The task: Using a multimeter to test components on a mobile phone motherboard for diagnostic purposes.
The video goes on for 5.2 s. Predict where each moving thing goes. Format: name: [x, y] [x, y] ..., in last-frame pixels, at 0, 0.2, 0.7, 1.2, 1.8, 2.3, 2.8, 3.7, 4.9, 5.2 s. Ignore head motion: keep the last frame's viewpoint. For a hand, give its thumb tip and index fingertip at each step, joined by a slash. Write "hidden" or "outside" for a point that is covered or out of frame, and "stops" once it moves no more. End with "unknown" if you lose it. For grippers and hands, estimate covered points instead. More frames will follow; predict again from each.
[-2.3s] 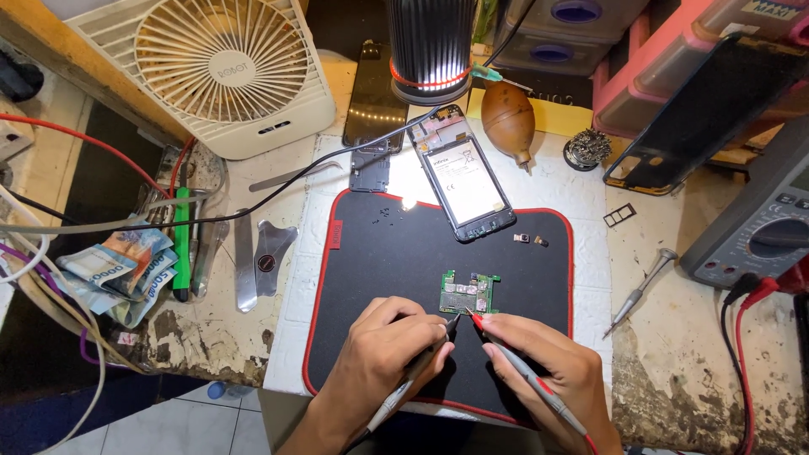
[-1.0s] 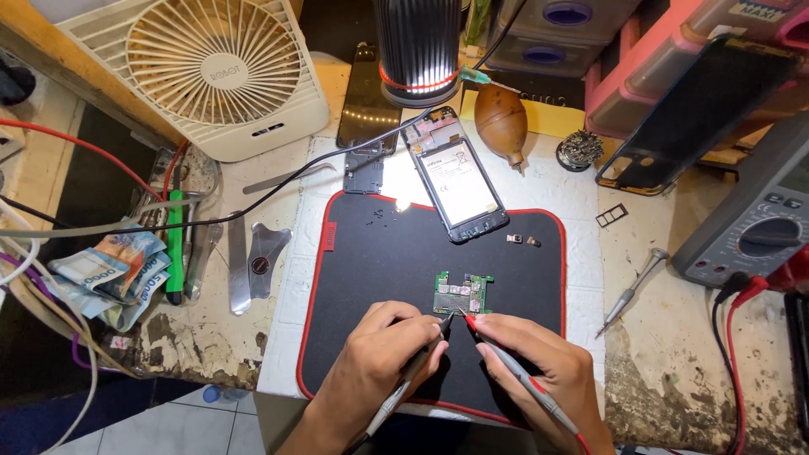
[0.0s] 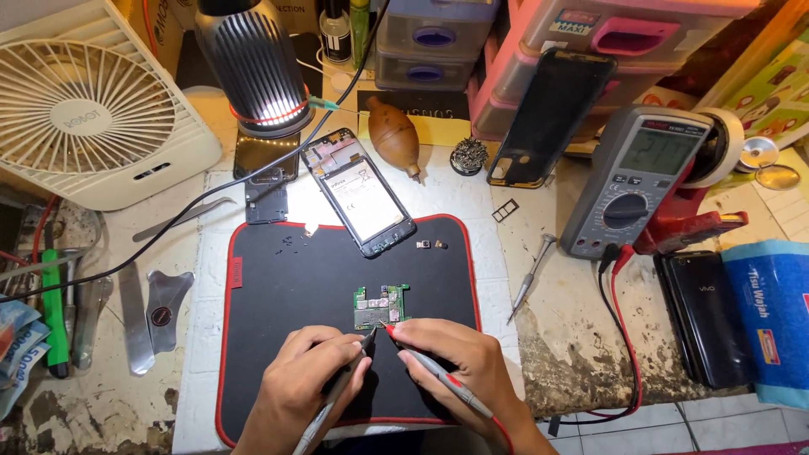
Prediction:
grey multimeter probe with red tip: [441, 374] [440, 372] [443, 373] [442, 372] [443, 376] [442, 374] [444, 374] [458, 366] [468, 370] [467, 362]
left hand: [363, 361]/[359, 356] [362, 363]/[359, 361] [361, 362]/[358, 347] [360, 361]/[357, 349] [361, 361]/[358, 351] [362, 361]/[358, 351] [362, 358]/[359, 353] [348, 349]/[345, 335] stops
right hand: [403, 355]/[393, 333] [401, 354]/[392, 333] [404, 355]/[395, 335] [406, 357]/[395, 336] [402, 355]/[393, 336] [402, 354]/[393, 333] [405, 352]/[394, 334] [425, 341]/[420, 318] [431, 351]/[423, 326] [432, 341]/[425, 316]

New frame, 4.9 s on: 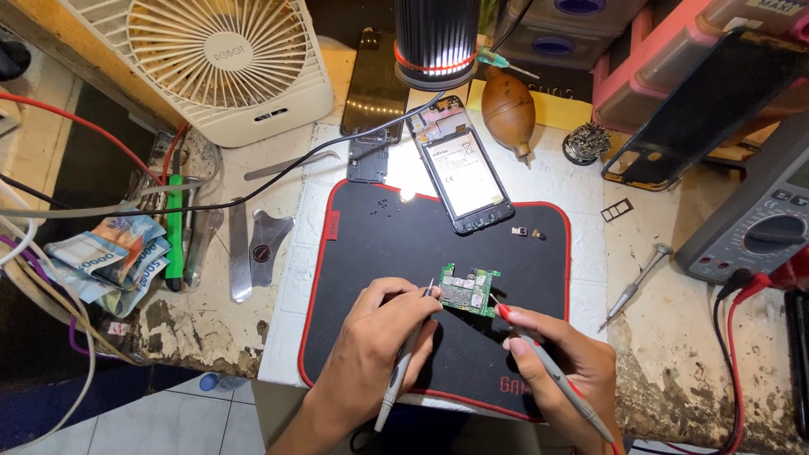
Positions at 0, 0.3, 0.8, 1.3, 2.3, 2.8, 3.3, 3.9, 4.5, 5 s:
grey multimeter probe with black tip: [403, 359] [404, 357] [391, 368] [403, 370] stops
grey multimeter probe with red tip: [554, 370] [551, 361] [538, 365] [536, 371] [538, 379] [538, 377] [530, 378] [520, 374] [525, 377] [525, 366]
left hand: [431, 315]/[438, 308] [431, 318]/[438, 309] [434, 331]/[445, 306] [441, 334]/[438, 320] [437, 333]/[436, 324] [436, 333]/[437, 323] [436, 336]/[431, 329] [435, 333]/[432, 330] stops
right hand: [514, 341]/[509, 314] [515, 331]/[511, 305] [502, 337]/[492, 320] [498, 344]/[485, 325] [497, 345]/[482, 327] [496, 346]/[482, 327] [489, 351]/[477, 328] [483, 353]/[473, 327] [486, 349]/[475, 326] [489, 341]/[479, 320]

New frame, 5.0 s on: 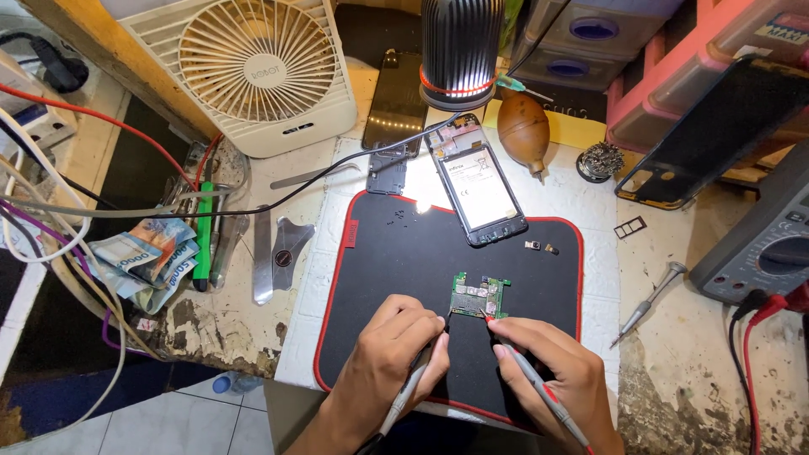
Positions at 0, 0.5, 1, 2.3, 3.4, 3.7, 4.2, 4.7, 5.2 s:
right hand: [499, 350]/[489, 330] [500, 349]/[489, 328] [511, 347]/[493, 313] stops

